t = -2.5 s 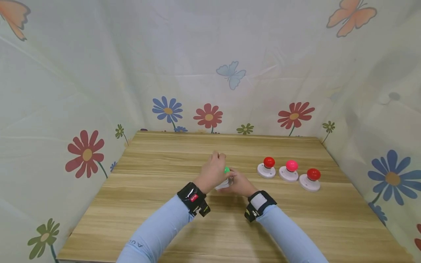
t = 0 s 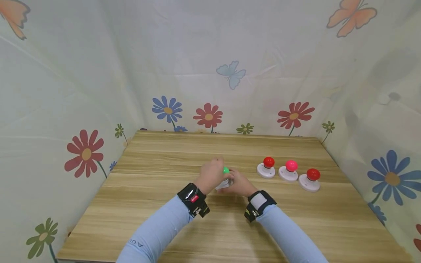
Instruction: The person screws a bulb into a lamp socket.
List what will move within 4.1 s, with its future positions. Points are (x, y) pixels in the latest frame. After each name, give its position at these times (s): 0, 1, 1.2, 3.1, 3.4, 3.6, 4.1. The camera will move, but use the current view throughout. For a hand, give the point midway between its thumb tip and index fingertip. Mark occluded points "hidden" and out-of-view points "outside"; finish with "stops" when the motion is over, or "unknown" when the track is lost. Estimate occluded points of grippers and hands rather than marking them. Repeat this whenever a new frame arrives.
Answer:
green light bulb: (226, 171) (227, 172) (228, 172) hidden hidden hidden (284, 181)
white lamp socket: (223, 185) (224, 185) (224, 185) hidden hidden hidden (281, 190)
left hand: (230, 169) (232, 173) (232, 174) (206, 180) stops

